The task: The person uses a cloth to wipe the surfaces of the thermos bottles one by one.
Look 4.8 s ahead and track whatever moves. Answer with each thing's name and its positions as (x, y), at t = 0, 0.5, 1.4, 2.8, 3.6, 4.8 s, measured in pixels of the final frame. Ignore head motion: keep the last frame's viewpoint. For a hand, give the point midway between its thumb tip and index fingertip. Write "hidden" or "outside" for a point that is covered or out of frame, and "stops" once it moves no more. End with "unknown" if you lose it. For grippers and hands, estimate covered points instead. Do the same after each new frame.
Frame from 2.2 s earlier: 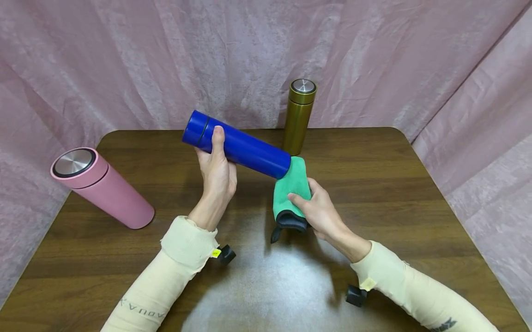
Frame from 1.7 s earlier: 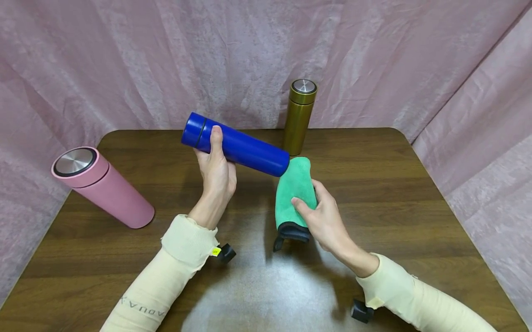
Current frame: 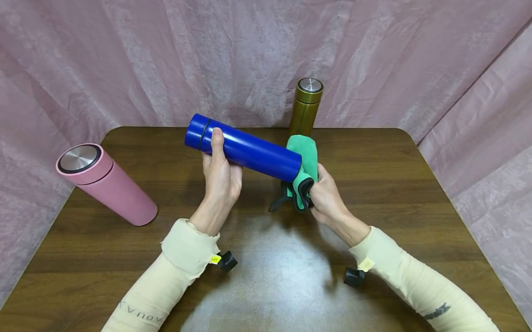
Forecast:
blue thermos bottle: (244, 149) (241, 147) (237, 140) (245, 121) (251, 121) (250, 120)
green cloth with black trim: (304, 169) (296, 185) (312, 196) (340, 202) stops
left hand: (214, 128) (211, 126) (222, 117) (244, 97) (252, 98) (225, 128)
right hand: (297, 169) (290, 185) (312, 187) (341, 191) stops

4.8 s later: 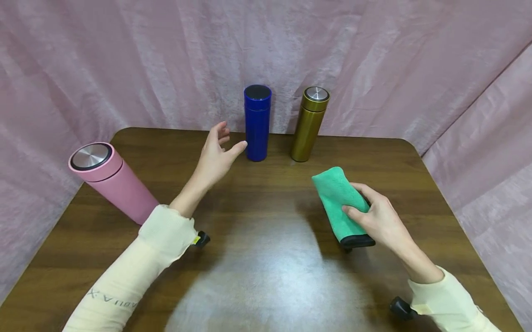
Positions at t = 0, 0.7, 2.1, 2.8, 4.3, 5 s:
pink thermos bottle: (119, 185) (119, 185) (122, 185) (178, 176) (283, 177) (295, 187)
green cloth with black trim: (343, 207) (336, 204) (346, 203) (349, 195) (361, 188) (362, 174)
left hand: (233, 132) (196, 186) (131, 179) (182, 168) (287, 169) (299, 180)
right hand: (342, 196) (334, 193) (346, 191) (350, 185) (363, 176) (364, 158)

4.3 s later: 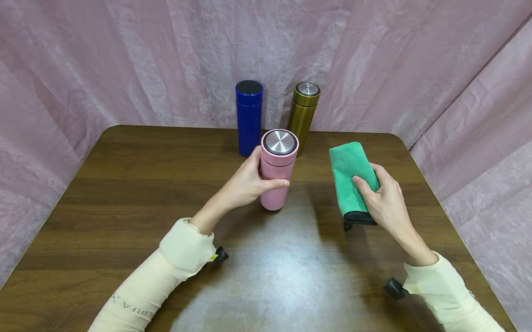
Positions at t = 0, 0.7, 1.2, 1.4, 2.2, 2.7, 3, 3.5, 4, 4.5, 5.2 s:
pink thermos bottle: (277, 172) (288, 182) stops
green cloth with black trim: (353, 182) (354, 168) (337, 129) (315, 136) (307, 149) (289, 160) (276, 151) (280, 131) (300, 134) (311, 146) (313, 168)
left hand: (280, 165) (292, 175) (291, 174) (291, 175) (291, 174) (295, 178) (292, 174) stops
right hand: (355, 170) (356, 152) (339, 115) (318, 122) (306, 144) (287, 157) (272, 147) (279, 125) (300, 126) (309, 140) (311, 161)

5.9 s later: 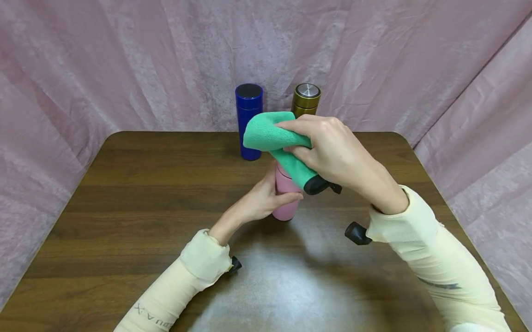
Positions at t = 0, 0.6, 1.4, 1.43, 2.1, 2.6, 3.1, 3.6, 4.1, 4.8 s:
green cloth with black trim: (281, 145) (298, 136) (318, 147) (319, 148) (332, 171) (302, 169) (287, 138) (307, 133) (314, 140) (315, 165)
right hand: (278, 139) (295, 128) (317, 141) (318, 142) (329, 163) (300, 169) (287, 131) (305, 125) (312, 132) (303, 158)

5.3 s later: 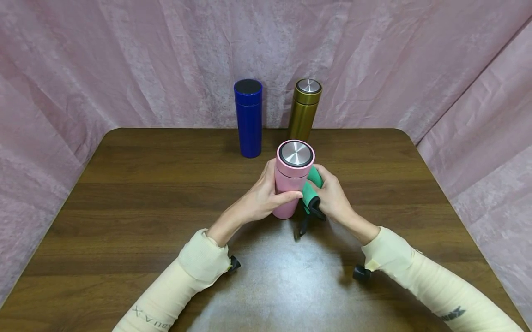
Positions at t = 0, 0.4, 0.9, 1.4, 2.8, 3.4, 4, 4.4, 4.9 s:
pink thermos bottle: (291, 182) (290, 181) (290, 182) (289, 183) (283, 171) (278, 166) (278, 167) (281, 169) (282, 165)
green cloth with black trim: (313, 188) (307, 199) (318, 186) (324, 179) (298, 209) (299, 210) (303, 189) (295, 177) (285, 181)
left hand: (291, 175) (290, 175) (290, 168) (284, 167) (278, 150) (271, 140) stops
right hand: (301, 174) (300, 185) (314, 177) (325, 168) (302, 197) (301, 197) (303, 179) (297, 179) (290, 183)

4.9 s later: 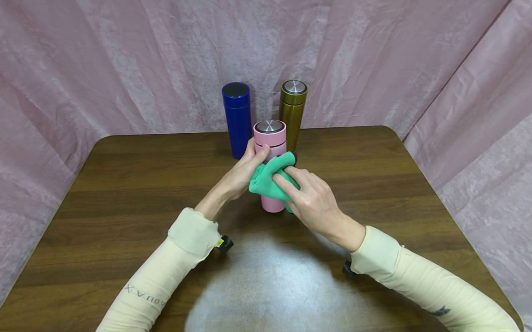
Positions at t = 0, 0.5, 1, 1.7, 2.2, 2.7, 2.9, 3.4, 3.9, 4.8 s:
pink thermos bottle: (271, 164) (274, 161) (274, 164) (268, 160) (265, 158) (262, 154) (258, 153) (243, 151) (234, 151) (235, 156)
green cloth with black trim: (274, 179) (262, 190) (255, 205) (253, 212) (257, 212) (269, 217) (277, 220) (308, 209) (305, 198) (305, 178)
left hand: (263, 142) (265, 141) (267, 139) (258, 134) (252, 132) (243, 127) (240, 126) (217, 128) (210, 129) (214, 134)
right hand: (278, 181) (267, 191) (262, 204) (261, 212) (263, 216) (271, 215) (279, 215) (302, 198) (301, 188) (300, 169)

